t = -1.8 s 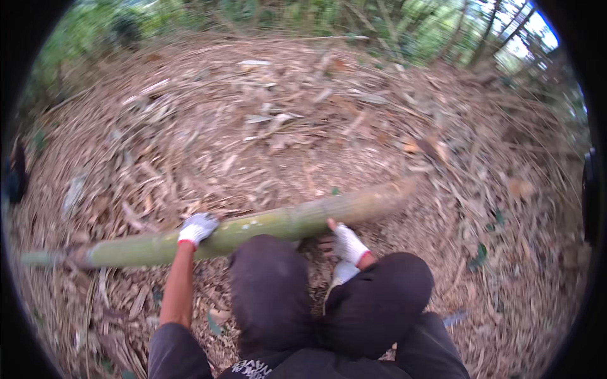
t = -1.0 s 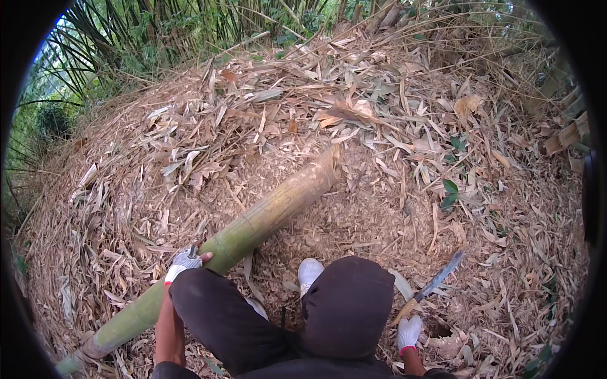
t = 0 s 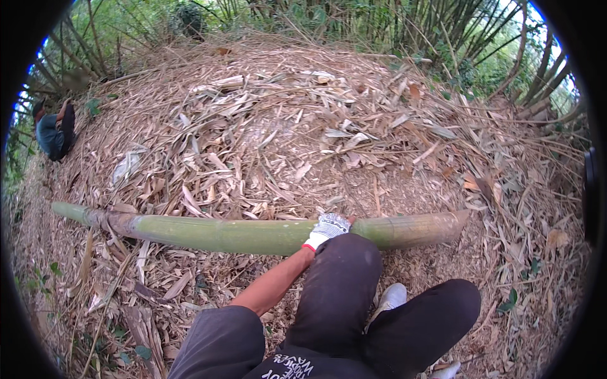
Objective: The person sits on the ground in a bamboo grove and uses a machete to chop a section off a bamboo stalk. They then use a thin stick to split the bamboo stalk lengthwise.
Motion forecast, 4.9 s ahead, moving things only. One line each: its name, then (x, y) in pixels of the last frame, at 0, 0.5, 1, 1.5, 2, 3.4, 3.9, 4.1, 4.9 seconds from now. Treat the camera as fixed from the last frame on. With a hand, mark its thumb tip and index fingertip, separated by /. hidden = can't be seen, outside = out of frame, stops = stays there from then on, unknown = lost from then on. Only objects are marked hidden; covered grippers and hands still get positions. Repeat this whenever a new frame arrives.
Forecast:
thick green bamboo pole: (242, 237) (185, 231) (201, 235) (212, 235) (219, 239) (301, 238) (305, 240) (304, 239) (312, 239)
machete with wooden handle: (460, 317) (445, 262) (419, 200) (469, 206) (449, 207) (463, 215) (479, 217) (486, 231) (492, 228)
left hand: (352, 236)/(351, 217) (353, 224)/(352, 223) (351, 234)/(352, 221) (347, 236)/(350, 220) (347, 240)/(343, 216) (395, 249)/(390, 214) (397, 250)/(396, 222) (396, 249)/(395, 216) (398, 246)/(396, 214)
right hand: (448, 355)/(449, 356) (466, 249)/(466, 249) (423, 254)/(428, 250) (450, 249)/(454, 248) (436, 240)/(439, 242) (434, 248)/(435, 248) (450, 252)/(452, 249) (460, 265)/(465, 261) (467, 260)/(470, 256)

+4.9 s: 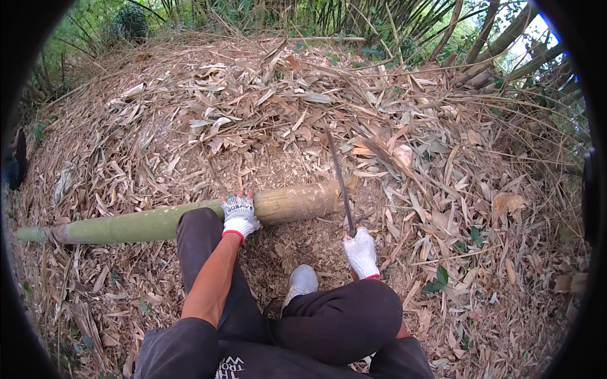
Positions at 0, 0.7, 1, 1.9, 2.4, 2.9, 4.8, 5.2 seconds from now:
machete with wooden handle: (343, 194) (372, 160) (360, 197) (345, 208) (355, 209) (518, 208) (345, 216) (451, 163)
right hand: (346, 236)/(354, 231) (361, 219)/(370, 215) (359, 224)/(365, 226) (351, 249)/(355, 248) (364, 239)/(364, 239) (455, 212)/(458, 191) (351, 255)/(357, 252) (409, 215)/(417, 204)

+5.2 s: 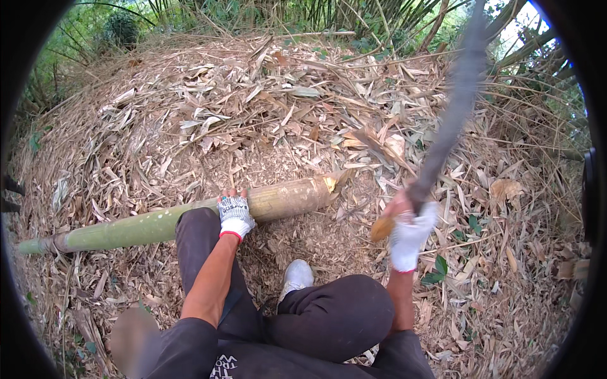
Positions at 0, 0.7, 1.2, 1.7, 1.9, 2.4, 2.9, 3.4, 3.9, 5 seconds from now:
thick green bamboo pole: (161, 225) (162, 226) (160, 226) (164, 227) (164, 227) (164, 226) (164, 226) (163, 226) (163, 225) (121, 237)
machete with wooden handle: (441, 147) (399, 142) (341, 215) (536, 216) (364, 200) (541, 208) (345, 191) (336, 212) (427, 148) (346, 203)
left hand: (250, 219)/(244, 190) (250, 220)/(245, 196) (249, 216)/(245, 195) (250, 220)/(244, 195) (249, 218)/(244, 196) (250, 220)/(243, 194) (249, 217)/(244, 194) (249, 214)/(244, 194) (254, 222)/(246, 190) (254, 202)/(253, 194)
right hand: (399, 203)/(407, 192) (373, 205)/(391, 197) (347, 252)/(352, 248) (475, 221)/(499, 171) (356, 236)/(362, 233) (461, 210)/(459, 180) (356, 237)/(362, 230) (347, 244)/(355, 242) (380, 198)/(391, 191) (347, 233)/(352, 230)

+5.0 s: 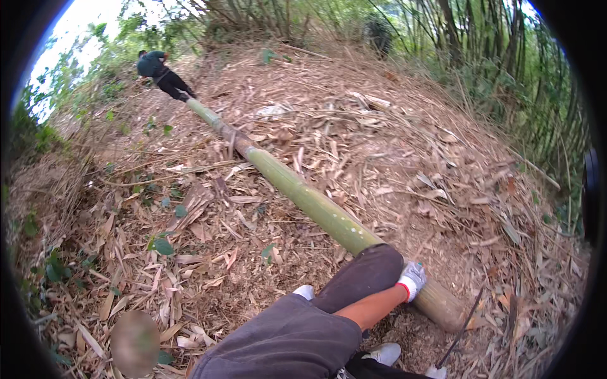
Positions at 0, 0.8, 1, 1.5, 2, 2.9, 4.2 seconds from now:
thick green bamboo pole: (308, 199) (350, 231) (350, 231) (353, 233) stops
machete with wooden handle: (457, 339) (459, 333) (459, 331) (517, 369) hidden hidden (453, 334)
left hand: (420, 281)/(423, 275) (405, 296)/(424, 271) stops
right hand: (434, 360)/(439, 360) (434, 365)/(438, 367) (436, 365)/(438, 367) (468, 370)/(474, 370) outside/(533, 363) unknown

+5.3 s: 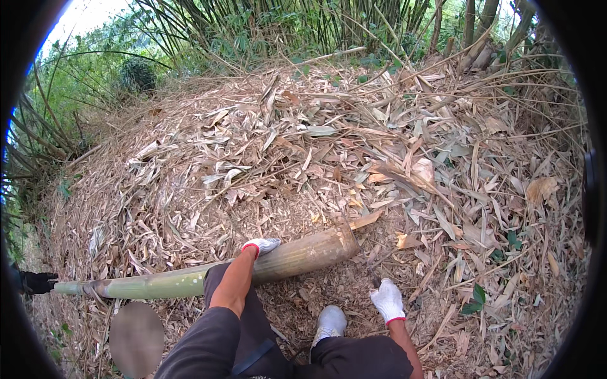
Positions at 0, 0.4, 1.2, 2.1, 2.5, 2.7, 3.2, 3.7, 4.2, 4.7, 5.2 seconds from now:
thick green bamboo pole: (185, 282) (198, 273) (197, 270) (196, 269) (198, 268) (198, 268) (198, 268) (196, 268) (199, 267) stops
machete with wooden handle: (371, 261) (360, 248) (383, 166) (490, 172) (360, 239) (367, 225) (373, 232) (358, 221) (368, 230) (361, 239) (361, 243)
left hand: (280, 242)/(274, 241) (274, 235)/(266, 238) (287, 263)/(270, 231) (288, 263)/(271, 231) (286, 262)/(270, 231) (287, 261)/(270, 231) (288, 262)/(271, 230) (289, 261)/(271, 230) (288, 263)/(271, 231) (286, 258)/(269, 227) (285, 259)/(268, 226)
right hand: (372, 290)/(381, 288) (367, 286)/(376, 285) (370, 235)/(385, 222) (418, 249)/(423, 223) (358, 272)/(361, 274) (368, 266)/(369, 267) (375, 265)/(385, 260) (368, 252)/(377, 250) (370, 260)/(382, 253) (368, 263)/(376, 259) (369, 267)/(381, 250)

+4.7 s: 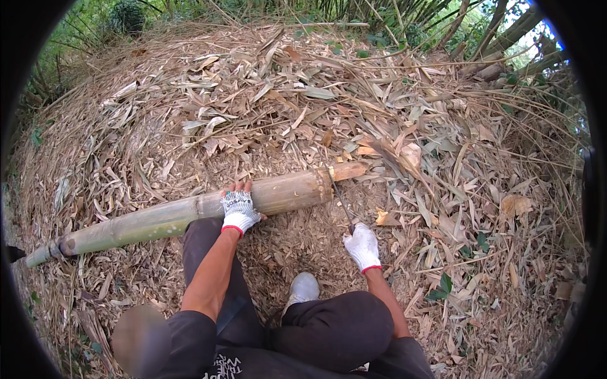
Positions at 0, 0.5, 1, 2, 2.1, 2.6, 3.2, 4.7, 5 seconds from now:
thick green bamboo pole: (171, 219) (172, 220) (172, 221) (177, 218) (177, 219) (177, 218) (177, 217) (185, 215) (183, 218)
machete with wooden handle: (343, 208) (342, 213) (347, 194) (540, 208) (536, 249) (463, 158) (341, 195) (339, 198) (346, 199)
right hand: (347, 234)/(355, 231) (348, 238)/(361, 223) (350, 234)/(352, 229) (484, 223)/(482, 190) (478, 219)/(479, 192) (410, 204)/(425, 191) (348, 235)/(350, 236) (347, 230)/(354, 223) (358, 228)/(363, 225)

